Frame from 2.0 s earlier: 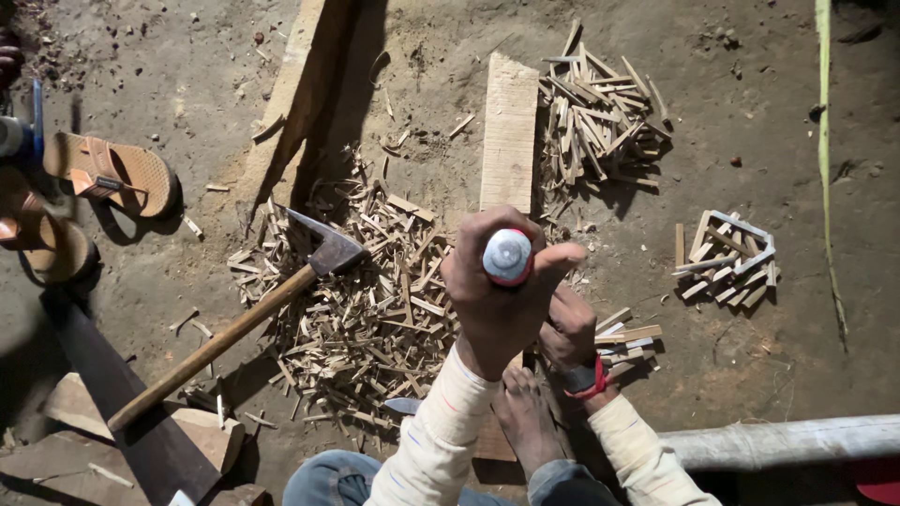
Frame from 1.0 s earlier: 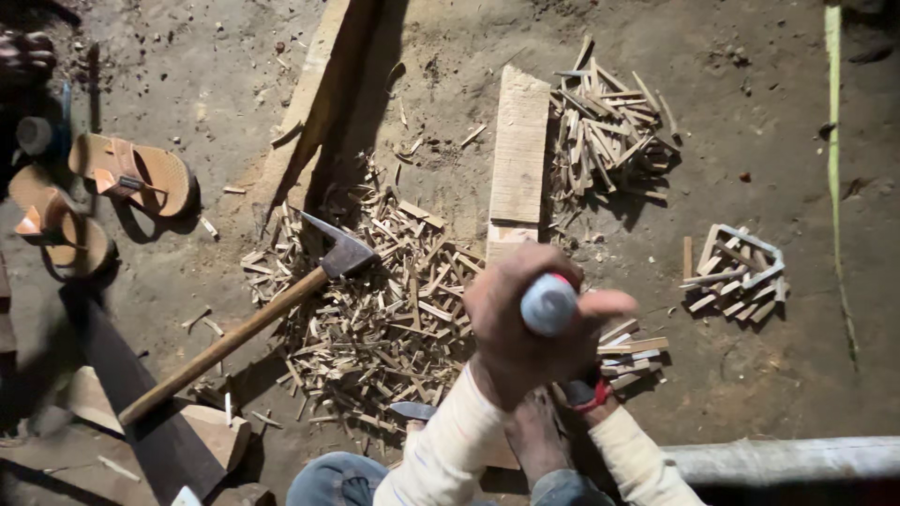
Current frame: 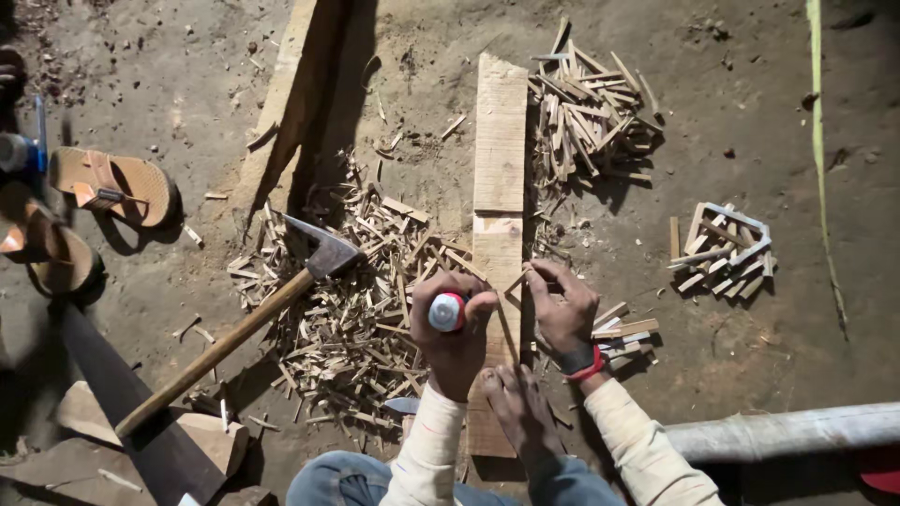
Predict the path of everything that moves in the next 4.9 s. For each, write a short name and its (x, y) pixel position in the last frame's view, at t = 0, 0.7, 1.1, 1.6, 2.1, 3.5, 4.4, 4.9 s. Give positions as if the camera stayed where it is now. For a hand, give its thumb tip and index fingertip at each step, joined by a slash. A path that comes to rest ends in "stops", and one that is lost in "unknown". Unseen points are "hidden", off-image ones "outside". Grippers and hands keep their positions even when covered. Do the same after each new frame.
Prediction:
chisel with red and blue handle: (450, 312) (445, 325) (440, 327) (387, 321) (410, 305) (497, 320) (503, 319) (475, 321)
thin wooden peg: (516, 282) (698, 253) hidden hidden hidden hidden hidden hidden
pale wooden stick: hidden hidden (588, 338) (558, 304) (521, 295) hidden hidden hidden
left hand: (496, 294)/(463, 288) (480, 305)/(448, 301) (477, 302)/(447, 303) (433, 313)/(381, 295) (447, 297)/(419, 281) (570, 338)/(522, 286) (581, 327)/(529, 283) (528, 310)/(497, 291)
right hand: (531, 272)/(535, 257) (722, 241)/(747, 237) (608, 342)/(609, 322) (570, 315)/(572, 301) (511, 299)/(514, 271) (512, 317)/(513, 301) (519, 318)/(519, 316) (492, 321)/(495, 322)

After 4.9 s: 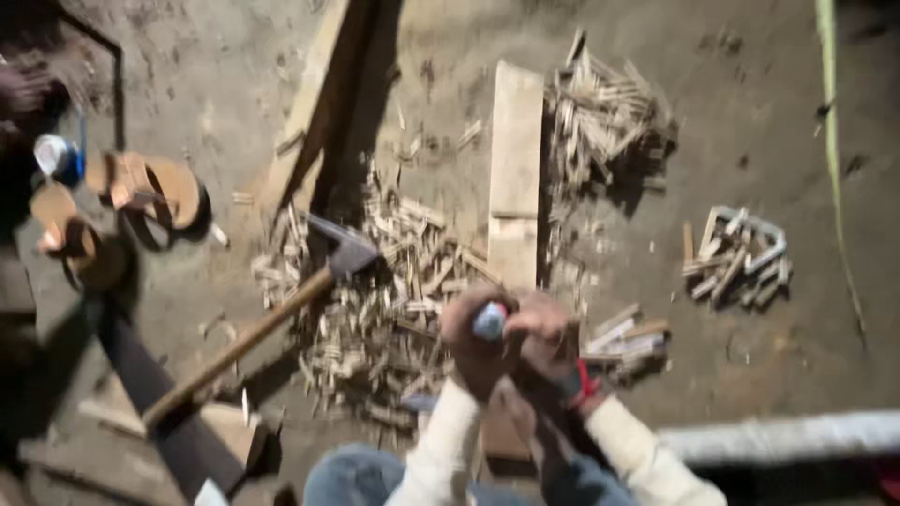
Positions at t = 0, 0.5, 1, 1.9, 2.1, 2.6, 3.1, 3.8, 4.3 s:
chisel with red and blue handle: (491, 320) (442, 288) (456, 287) (474, 278) (476, 273) (518, 279) (543, 307) (519, 288) (534, 312)
left hand: (543, 310)/(512, 291) (465, 285)/(445, 266) (510, 257)/(457, 250) (533, 250)/(482, 243) (530, 245)/(484, 241) (585, 259)/(528, 242) (601, 279)/(545, 265) (574, 266)/(529, 255) (573, 291)/(538, 281)
right hand: (506, 324)/(509, 325) (512, 309)/(512, 288) (519, 304)/(519, 288) (523, 316)/(519, 302) (522, 317)/(520, 303) (527, 323)/(529, 309) (530, 325)/(535, 312) (526, 312)/(536, 302) (521, 305)/(531, 297)

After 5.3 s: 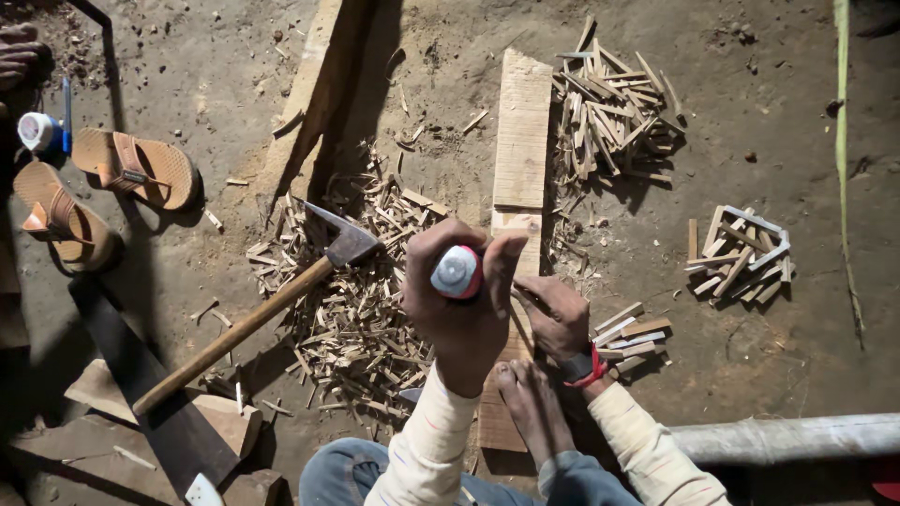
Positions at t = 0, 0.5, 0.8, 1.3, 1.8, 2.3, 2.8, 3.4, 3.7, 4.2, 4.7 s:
chisel with red and blue handle: (458, 273) (474, 263) (478, 263) (492, 268) (524, 276) (472, 334) (481, 338) (418, 320) (429, 290) (375, 320) (456, 334)
pale wooden stick: hidden hidden hidden hidden hidden (659, 263) (712, 263) hidden hidden hidden hidden
brown wooden stick: hidden hidden hidden hidden hidden hidden hidden (598, 356) (576, 348) (533, 316) hidden
left hand: (511, 236)/(471, 238) (527, 230)/(492, 228) (530, 230)/(495, 228) (548, 241)/(507, 236) (575, 259)/(537, 250) (515, 302)/(488, 302) (521, 304)/(488, 303) (453, 299)/(413, 299) (456, 257)/(433, 262) (393, 292)/(359, 294) (495, 325)/(488, 305)
right hand: (519, 291)/(519, 278) (522, 303)/(519, 289) (520, 306)/(519, 293) (519, 313)/(521, 295) (531, 318)/(532, 305) (683, 260)/(695, 251) (606, 332)/(614, 313) (605, 355)/(601, 338) (582, 346)/(573, 307) (532, 322)/(532, 290) (512, 307)/(510, 285)

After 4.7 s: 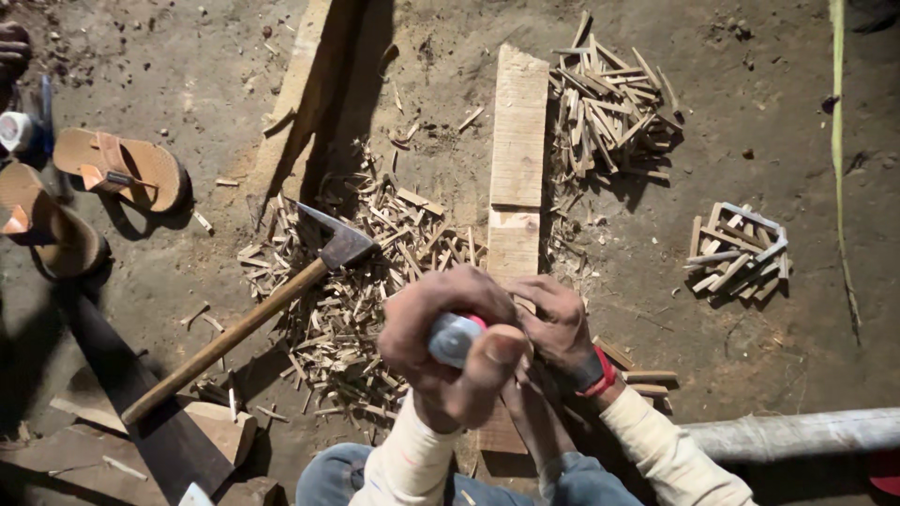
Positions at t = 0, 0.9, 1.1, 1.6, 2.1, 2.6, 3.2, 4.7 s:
chisel with red and blue handle: (457, 339) (499, 321) (500, 322) (502, 323) (514, 330) (529, 332) (468, 277) (495, 246)
left hand: (497, 329)/(489, 308) (543, 308)/(531, 293) (545, 308)/(532, 291) (550, 308)/(534, 295) (558, 311)/(552, 299) (577, 307)/(561, 298) (500, 274)/(478, 256) (558, 225)/(505, 203)
right hand: (509, 306)/(507, 285) (511, 316)/(507, 297) (511, 316)/(507, 298) (510, 314)/(506, 297) (510, 320)/(507, 303) (514, 321)/(512, 305) (519, 287)/(520, 269) (524, 294)/(523, 276)

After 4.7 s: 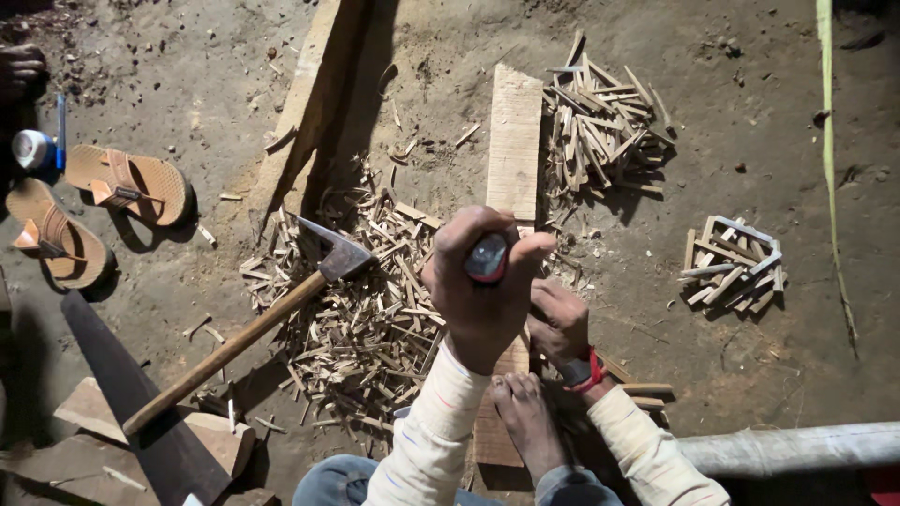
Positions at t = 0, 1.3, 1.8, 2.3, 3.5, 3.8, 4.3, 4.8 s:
chisel with red and blue handle: (487, 260) (515, 273) (519, 273) (543, 298) (440, 310) (439, 315) (438, 326) (441, 315)
short wooden stick: hidden hidden hidden hidden (585, 392) (585, 392) (585, 392) (564, 360)
small wood sliver: hidden hidden hidden hidden (538, 281) (539, 272) (573, 280) hidden
left hand: (549, 239)/(496, 219) (590, 261)/(530, 230) (592, 263)/(530, 235) (618, 282)/(555, 251) (458, 292)/(430, 285) (459, 297)/(429, 290) (458, 305)/(425, 299) (461, 296)/(430, 292)
right hand: (521, 306)/(520, 289) (518, 323)/(525, 303) (518, 322)/(526, 300) (561, 281)/(534, 267) (627, 282)/(636, 264) (542, 275)/(540, 264) (567, 297)/(572, 286) (570, 365)/(570, 320)

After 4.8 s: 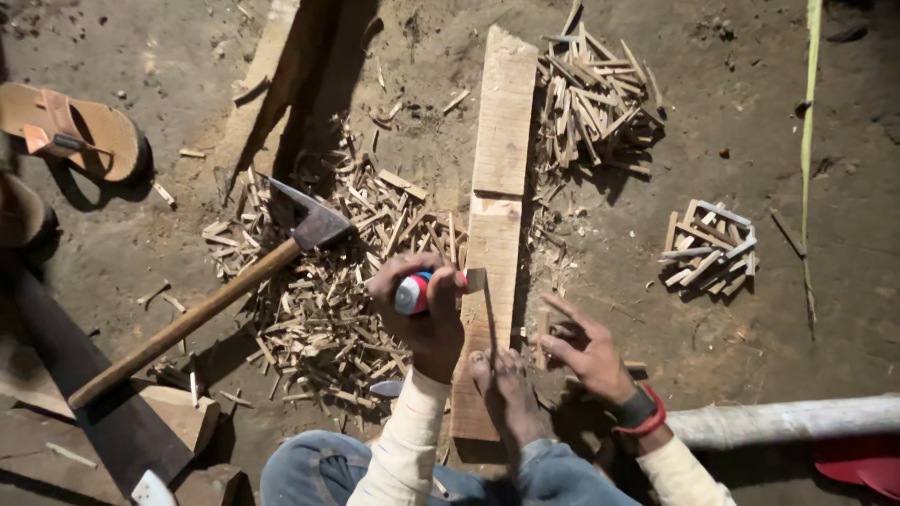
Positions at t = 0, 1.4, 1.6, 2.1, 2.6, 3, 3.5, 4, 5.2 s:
chisel with red and blue handle: (423, 290) (447, 302) (490, 294) (514, 286) (536, 314) (533, 310) (541, 327) (552, 340) (426, 291)
short wooden stick: (543, 337) (505, 291) hidden hidden hidden hidden hidden hidden (695, 306)
left hand: (444, 270)/(413, 265) (500, 316)/(471, 257) (548, 321)/(524, 268) (575, 309)/(542, 275) (601, 339)/(560, 303) (600, 329)/(557, 297) (604, 351)/(562, 315) (602, 358)/(563, 317) (472, 271)/(444, 265)
right hand: (546, 343)/(547, 299) (500, 290)/(501, 269) (493, 293)/(492, 273) (496, 301)/(493, 283) (495, 320)/(493, 303) (498, 330)/(494, 314) (510, 354)/(506, 341) (500, 326)/(500, 313) (567, 346)/(578, 328)

